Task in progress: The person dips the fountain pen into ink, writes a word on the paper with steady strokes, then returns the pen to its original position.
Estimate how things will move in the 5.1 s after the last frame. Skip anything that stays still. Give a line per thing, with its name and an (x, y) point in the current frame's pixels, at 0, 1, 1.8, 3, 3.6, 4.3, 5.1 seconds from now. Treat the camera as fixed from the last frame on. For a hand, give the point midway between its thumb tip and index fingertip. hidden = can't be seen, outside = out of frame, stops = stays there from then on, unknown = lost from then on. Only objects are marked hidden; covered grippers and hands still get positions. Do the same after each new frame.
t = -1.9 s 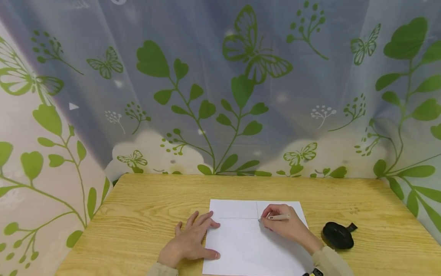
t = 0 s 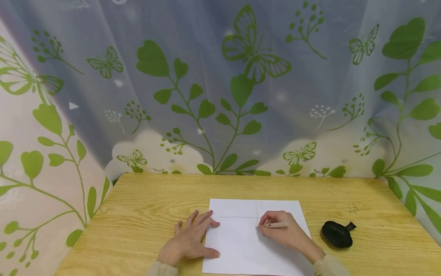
beige fountain pen: (274, 225) (272, 231) (271, 235) (269, 242) (268, 246) (267, 248) (265, 253)
right hand: (257, 223) (256, 230) (254, 233) (253, 240) (251, 243) (250, 245) (247, 250)

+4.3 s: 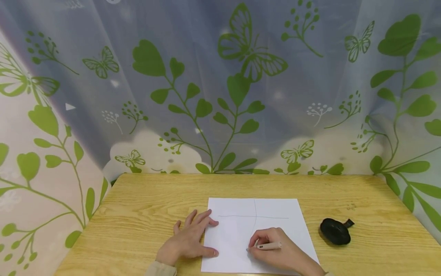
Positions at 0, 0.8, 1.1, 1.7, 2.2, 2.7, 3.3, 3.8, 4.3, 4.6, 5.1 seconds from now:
beige fountain pen: (265, 246) (264, 251) (268, 245) (278, 220) (276, 216) (275, 216) (274, 217) (275, 218) (276, 219) (277, 221) (278, 223)
right hand: (248, 244) (246, 249) (249, 242) (260, 214) (259, 211) (258, 211) (257, 212) (258, 214) (259, 215) (260, 217) (261, 219)

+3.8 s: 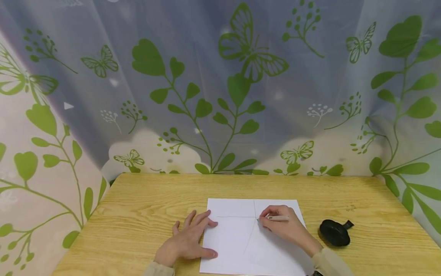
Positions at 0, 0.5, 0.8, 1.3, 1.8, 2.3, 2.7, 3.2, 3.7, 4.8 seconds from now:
beige fountain pen: (274, 219) (276, 220) (276, 222) (278, 224) (280, 226) (282, 229) (284, 233) (286, 236) (289, 238) (298, 246)
right hand: (258, 214) (259, 216) (259, 218) (261, 220) (262, 222) (263, 225) (265, 228) (267, 231) (269, 234) (277, 241)

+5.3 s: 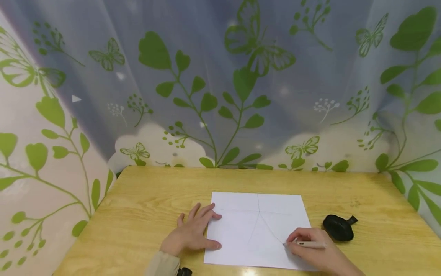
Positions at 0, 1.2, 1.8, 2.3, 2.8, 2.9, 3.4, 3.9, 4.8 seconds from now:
beige fountain pen: (306, 245) (310, 245) (313, 247) (326, 244) (356, 226) (361, 223) (376, 221) (374, 226) (365, 241)
right hand: (285, 239) (286, 241) (288, 243) (298, 233) (333, 213) (339, 212) (358, 212) (358, 213) (352, 220)

